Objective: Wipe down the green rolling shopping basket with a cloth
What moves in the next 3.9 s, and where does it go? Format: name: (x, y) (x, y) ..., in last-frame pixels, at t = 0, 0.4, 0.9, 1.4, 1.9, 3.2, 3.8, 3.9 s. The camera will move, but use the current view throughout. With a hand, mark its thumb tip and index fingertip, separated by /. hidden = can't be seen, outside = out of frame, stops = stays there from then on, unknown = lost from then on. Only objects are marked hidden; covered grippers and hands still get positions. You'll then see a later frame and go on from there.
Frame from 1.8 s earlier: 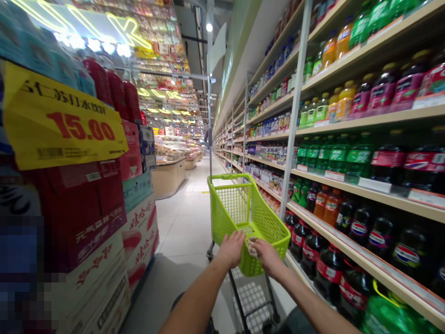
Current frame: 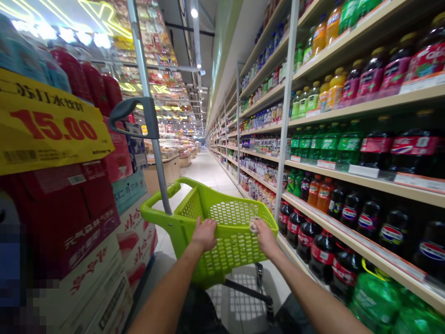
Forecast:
green rolling shopping basket: (216, 232) (217, 233) (222, 230) (225, 232) (225, 232) (226, 230) (221, 231) (219, 231)
small white cloth: hidden (265, 226) (246, 223) (234, 222) (221, 220) (282, 224) (276, 253) (271, 231)
left hand: (214, 240)/(217, 226) (218, 242)/(221, 227) (214, 239)/(215, 219) (173, 227)/(175, 207) (187, 229)/(191, 210) (224, 239)/(227, 222) (230, 252)/(233, 231) (234, 258)/(238, 236)

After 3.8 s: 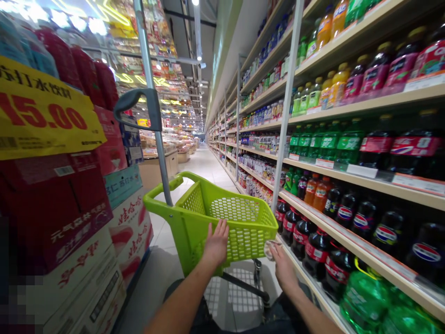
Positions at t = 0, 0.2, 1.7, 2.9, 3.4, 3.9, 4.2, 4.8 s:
small white cloth: (270, 249) (266, 227) (225, 245) (246, 226) (230, 255) (211, 252) (194, 230) (180, 252)
left hand: (223, 247)/(228, 226) (228, 253)/(233, 231) (221, 249)/(217, 240) (217, 257)/(216, 249) (205, 258)/(205, 247) (186, 257)/(187, 238) (173, 256)/(174, 236) (154, 258)/(152, 239)
right hand: (280, 258)/(267, 244) (275, 246)/(265, 232) (235, 248)/(229, 241) (255, 241)/(243, 232) (239, 255)/(225, 252) (221, 252)/(207, 250) (204, 239)/(193, 235) (181, 256)/(174, 252)

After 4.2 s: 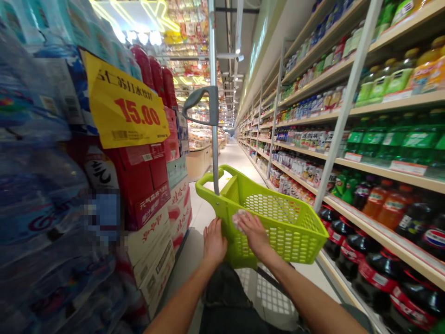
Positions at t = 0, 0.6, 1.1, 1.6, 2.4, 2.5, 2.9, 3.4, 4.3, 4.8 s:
small white cloth: (238, 220) (225, 237) (254, 235) (279, 228) (304, 233) (308, 229) (316, 227) (328, 227) (283, 222) (281, 219)
left hand: (221, 239)/(220, 221) (204, 237)/(203, 220) (236, 244)/(239, 225) (260, 247)/(264, 228) (284, 253)/(285, 233) (284, 253)/(284, 232) (281, 251)/(281, 230) (257, 229)/(259, 211) (254, 232)/(254, 211) (265, 234)/(263, 211)
right hand: (247, 230)/(237, 224) (226, 240)/(219, 235) (260, 240)/(249, 234) (289, 242)/(277, 231) (318, 252)/(302, 240) (322, 248)/(306, 234) (332, 248)/(317, 233) (338, 239)/(325, 223) (295, 230)/(283, 221) (284, 226)/(275, 212)

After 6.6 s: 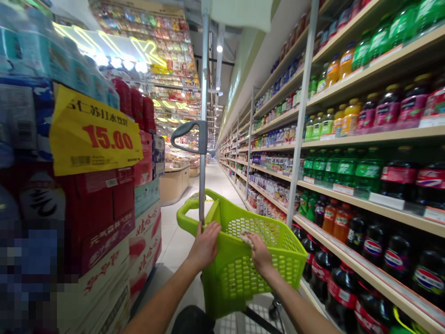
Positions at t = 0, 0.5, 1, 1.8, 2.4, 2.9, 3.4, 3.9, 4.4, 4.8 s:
green rolling shopping basket: (242, 252) (244, 251) (243, 249) (259, 260) (259, 256) (256, 254) (256, 253) (255, 252) (249, 250) (251, 252)
small white cloth: (246, 239) (255, 238) (226, 230) (264, 248) (307, 257) (279, 251) (252, 242) (223, 230) (215, 179) (217, 174)
left hand: (211, 242)/(218, 225) (201, 238)/(204, 218) (200, 240)/(204, 221) (213, 238)/(217, 222) (232, 248)/(236, 231) (234, 253)/(235, 230) (241, 258)/(243, 233) (210, 238)/(213, 219) (206, 242)/(211, 220) (203, 243)/(212, 220)
right hand: (251, 246)/(242, 235) (255, 246)/(245, 233) (232, 240)/(224, 227) (271, 258)/(258, 241) (316, 272)/(304, 253) (287, 264)/(276, 247) (260, 256)/(251, 238) (230, 242)/(221, 227) (223, 193)/(209, 186) (225, 187)/(215, 180)

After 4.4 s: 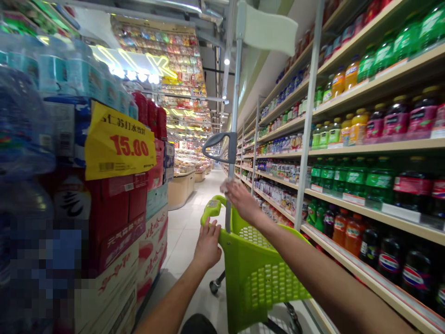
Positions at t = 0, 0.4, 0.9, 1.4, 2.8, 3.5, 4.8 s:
small white cloth: (226, 186) (228, 182) (232, 295) (234, 271) (297, 267) (327, 291) (278, 255)
left hand: (215, 249)/(220, 227) (213, 250)/(221, 227) (214, 251)/(221, 228) (215, 253)/(222, 231) (281, 284)/(282, 265) (297, 294)/(300, 272) (253, 264)/(254, 245)
right hand: (234, 201)/(220, 193) (236, 195)/(226, 187) (236, 299)/(225, 292) (238, 284)/(229, 274) (304, 286)/(293, 271) (336, 303)/(322, 285) (290, 265)/(279, 251)

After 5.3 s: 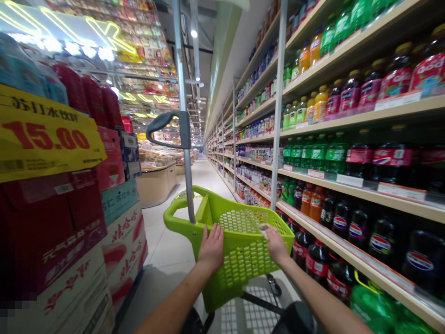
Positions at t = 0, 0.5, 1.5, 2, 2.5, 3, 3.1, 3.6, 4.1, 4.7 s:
small white cloth: (265, 230) (238, 231) (201, 268) (241, 265) (245, 242) (198, 226) (212, 228) (192, 167) (202, 212) (220, 222)
left hand: (223, 251)/(223, 230) (211, 249)/(212, 227) (175, 268)/(182, 242) (214, 263)/(222, 239) (200, 245)/(207, 223) (179, 231)/(181, 222) (179, 231)/(182, 223) (196, 231)/(195, 225) (189, 226)/(190, 219) (201, 229)/(198, 221)
right hand: (268, 238)/(260, 230) (245, 238)/(237, 228) (204, 269)/(195, 264) (252, 267)/(237, 258) (258, 254)/(245, 240) (205, 238)/(195, 225) (219, 239)/(208, 227) (202, 187)/(186, 181) (211, 223)/(199, 215) (224, 226)/(217, 213)

